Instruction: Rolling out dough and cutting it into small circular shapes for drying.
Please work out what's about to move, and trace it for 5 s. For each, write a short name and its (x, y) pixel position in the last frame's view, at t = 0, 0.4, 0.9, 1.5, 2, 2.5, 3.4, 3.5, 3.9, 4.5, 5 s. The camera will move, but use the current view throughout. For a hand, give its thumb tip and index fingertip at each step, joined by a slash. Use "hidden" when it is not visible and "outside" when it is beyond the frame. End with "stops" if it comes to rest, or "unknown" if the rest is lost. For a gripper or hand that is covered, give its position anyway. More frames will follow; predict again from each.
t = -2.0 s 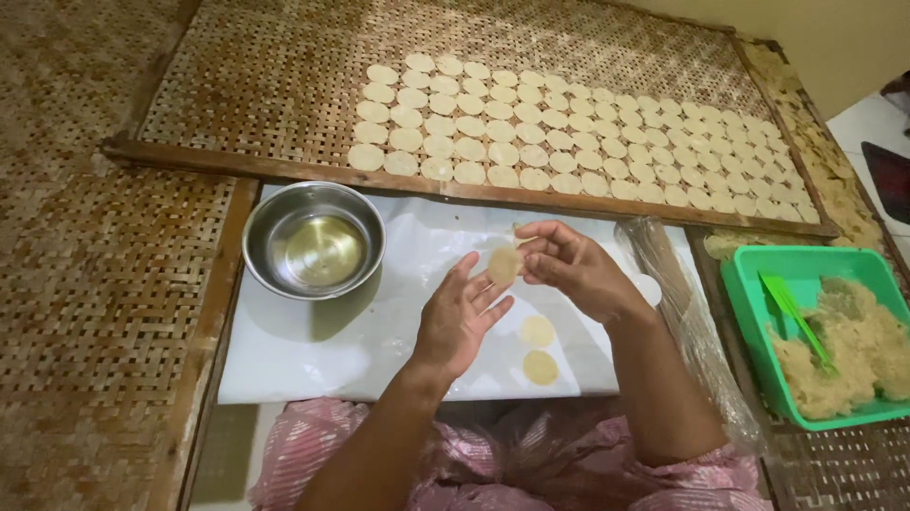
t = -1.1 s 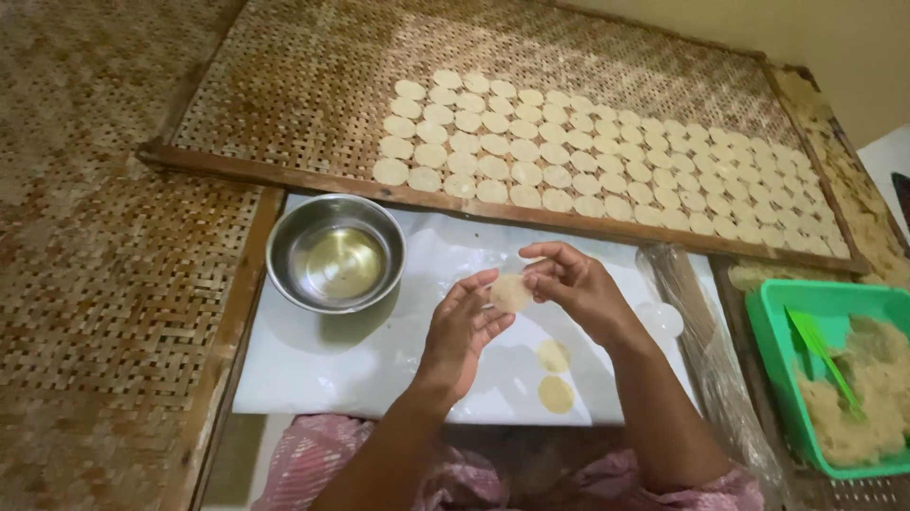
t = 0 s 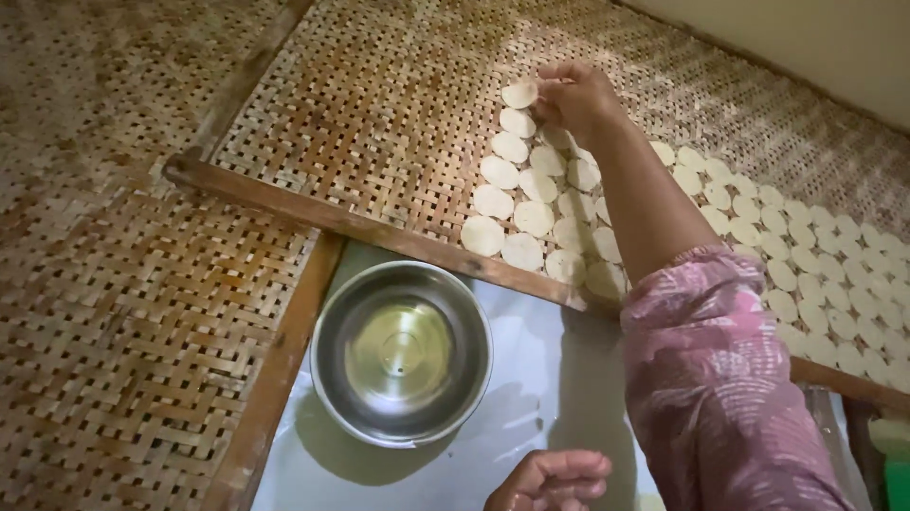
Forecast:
thin round dough disc: (520, 94) (524, 99) (532, 117) stops
thin round dough disc: outside outside outside outside outside outside (712, 436) (676, 385) (436, 223) stops
left hand: (548, 484)/(585, 466) (571, 497)/(583, 466) (578, 503)/(589, 469) (572, 479)/(585, 437) (584, 488)/(589, 435) (596, 495)/(590, 430) outside outside outside outside outside
right hand: (547, 84)/(540, 79) (557, 96)/(546, 83) (556, 103)/(538, 82) (635, 227)/(624, 212) outside outside (756, 476)/(746, 439) (730, 402)/(723, 371) (475, 214)/(463, 198) (477, 222)/(473, 210) (470, 224)/(468, 212)

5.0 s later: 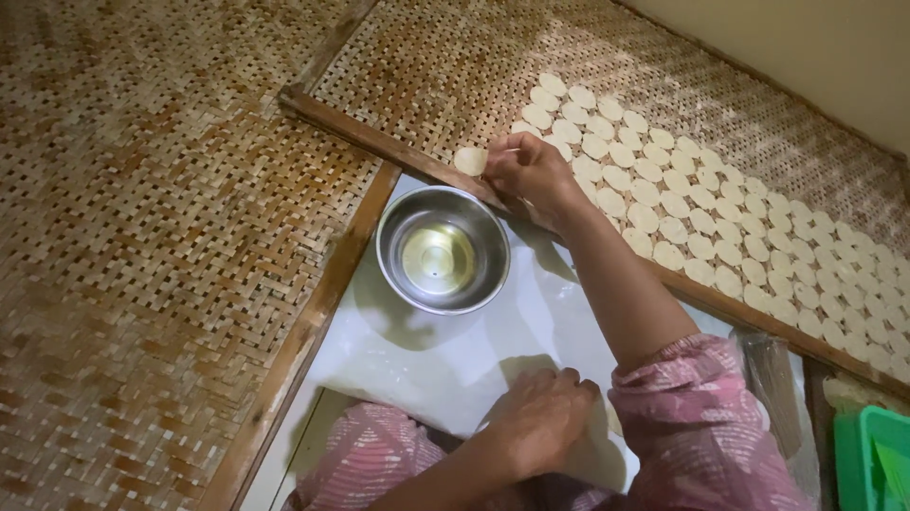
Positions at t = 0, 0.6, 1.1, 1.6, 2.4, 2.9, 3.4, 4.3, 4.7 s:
left hand: (578, 432)/(588, 403) (575, 428)/(581, 405) (572, 425)/(576, 407) (573, 425)/(579, 410) (574, 372)/(590, 367) (584, 375)/(598, 365) (586, 377)/(597, 366) (587, 382)/(599, 369) (588, 378)/(599, 356)
right hand: (495, 158)/(494, 149) (478, 145)/(477, 140) (493, 165)/(494, 164) (483, 185)/(484, 166) (696, 336)/(697, 320) (673, 419)/(673, 399) (652, 422)/(652, 396) (639, 419)/(644, 391) (643, 403)/(648, 376)

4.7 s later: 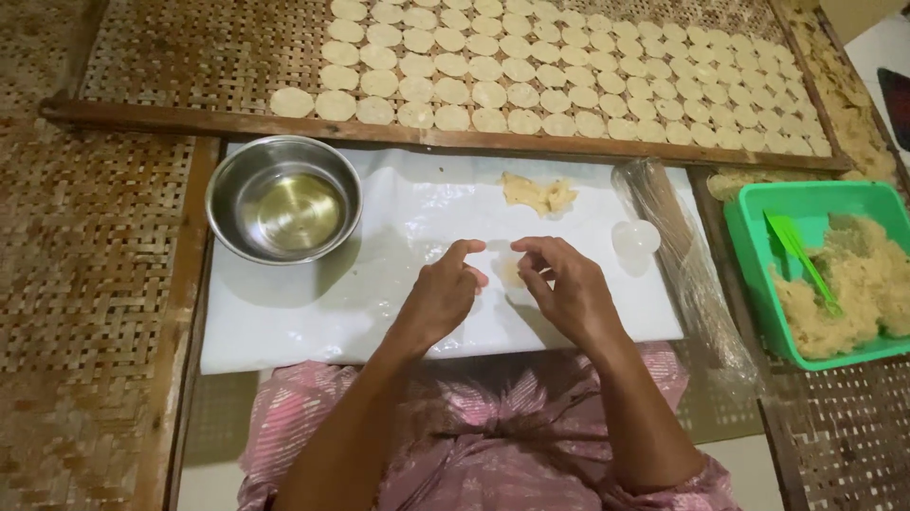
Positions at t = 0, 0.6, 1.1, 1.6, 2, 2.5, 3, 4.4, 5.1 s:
thin round dough disc: (512, 271) (482, 250) (470, 227) (474, 174) (301, 60) (307, 71) (303, 61) (304, 66) (311, 69)
left hand: (469, 268)/(481, 244) (469, 242)/(470, 221) (448, 226)/(449, 201) (451, 231)/(428, 197) (462, 249)/(450, 213) (458, 253)/(453, 219) (455, 255)/(452, 216) stops
right hand: (522, 270)/(517, 244) (499, 285)/(491, 264) (504, 249)/(509, 218) (480, 167)/(491, 133) (305, 33)/(302, 8) (324, 55)/(323, 44) (309, 33)/(302, 29) (344, 84)/(313, 64) (358, 59)/(315, 23)

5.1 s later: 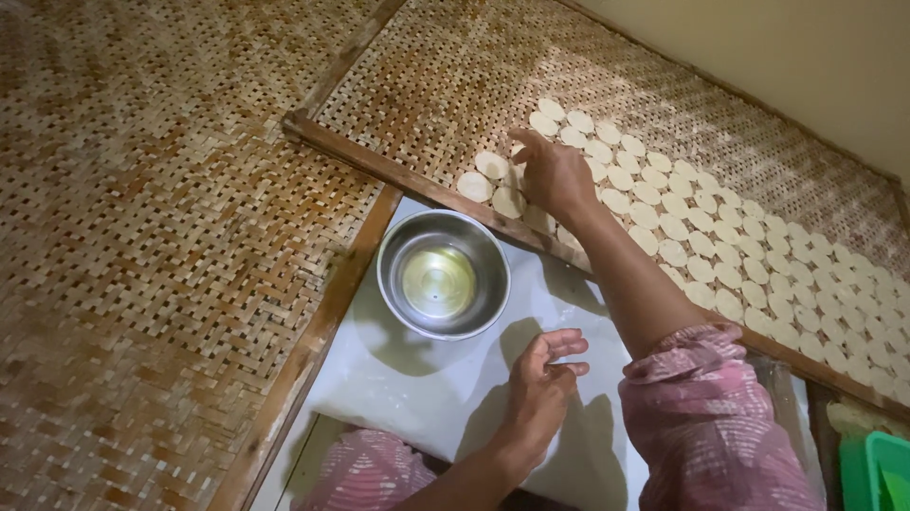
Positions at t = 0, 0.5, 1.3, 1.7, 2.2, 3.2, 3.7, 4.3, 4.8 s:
right hand: (534, 172)/(513, 133) (518, 179)/(501, 136) (501, 147)/(500, 122) (513, 161)/(508, 136) (500, 164)/(504, 134) (506, 158)/(504, 128) (509, 164)/(507, 139) (510, 162)/(504, 142) (491, 212)/(498, 155)

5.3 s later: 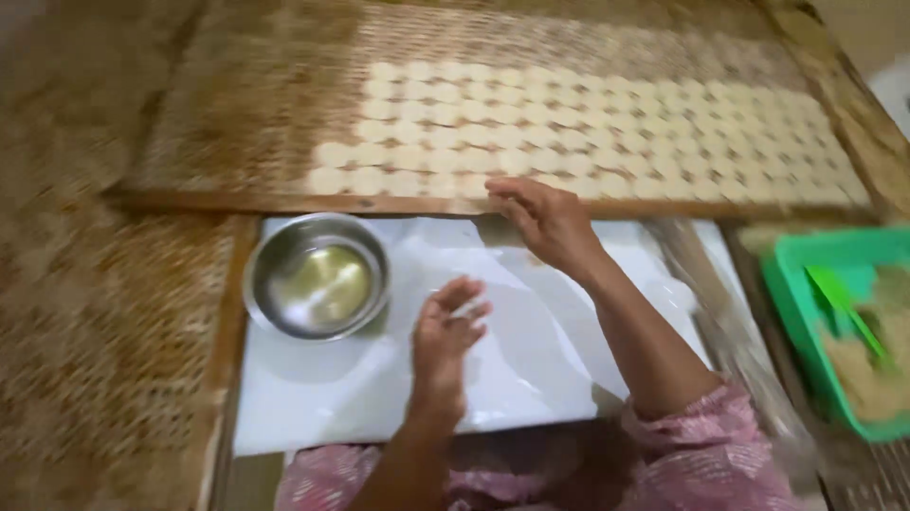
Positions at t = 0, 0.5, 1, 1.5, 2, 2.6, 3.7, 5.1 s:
ragged piece of dough: hidden (563, 247) (550, 245) (543, 250) (544, 309) (558, 305) stops
plastic-wrapped rolling pin: (710, 305) (710, 305) (710, 305) (710, 305) (710, 305) (710, 305) (633, 303) (612, 319)
left hand: (472, 311)/(467, 283) (484, 303)/(474, 274) (491, 302)/(476, 275) (491, 307)/(481, 276) (492, 303)/(482, 275) (498, 301)/(486, 273) (469, 246)/(460, 218) (493, 333)/(509, 285)
right hand: (505, 205)/(495, 187) (616, 260)/(613, 238) (558, 246)/(565, 221) (558, 244)/(557, 244) (553, 307)/(551, 291) (659, 298)/(657, 267) (654, 342)/(667, 298) (591, 318)/(590, 275)

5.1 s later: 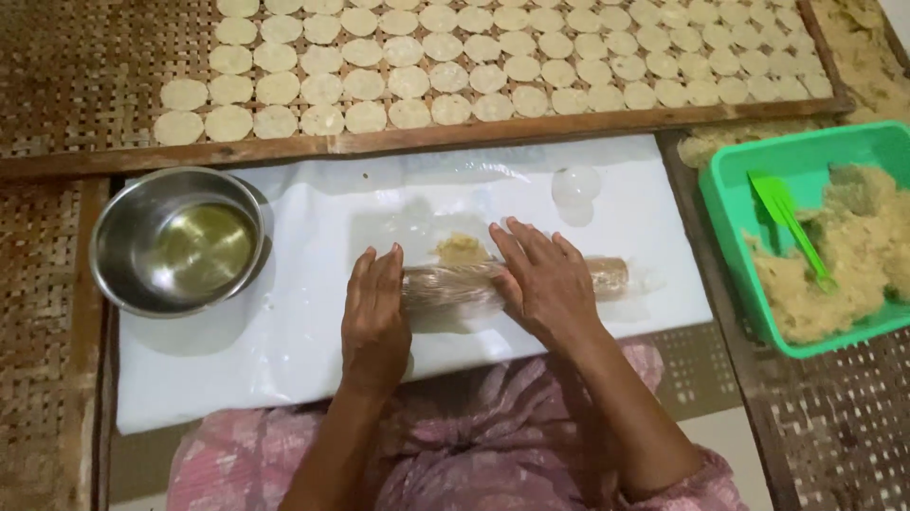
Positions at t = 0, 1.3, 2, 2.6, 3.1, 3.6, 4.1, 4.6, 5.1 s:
plastic-wrapped rolling pin: (498, 284) (484, 261) (493, 283) (488, 268) (493, 265) (498, 274) (495, 294) (486, 286) (485, 267)
left hand: (384, 300)/(394, 248) (413, 251)/(403, 226) (442, 308)/(426, 270) (418, 247)/(410, 224) (468, 288)/(456, 254) (430, 271)/(415, 267) (412, 293)/(369, 270) (389, 287)/(339, 255) (382, 263)/(355, 226)
right hand: (497, 276)/(495, 228) (595, 225)/(583, 210) (551, 304)/(551, 260) (568, 238)/(559, 226) (520, 278)/(518, 241) (576, 252)/(577, 251) (607, 284)/(609, 256) (603, 274)/(619, 245) (603, 239)/(602, 231)

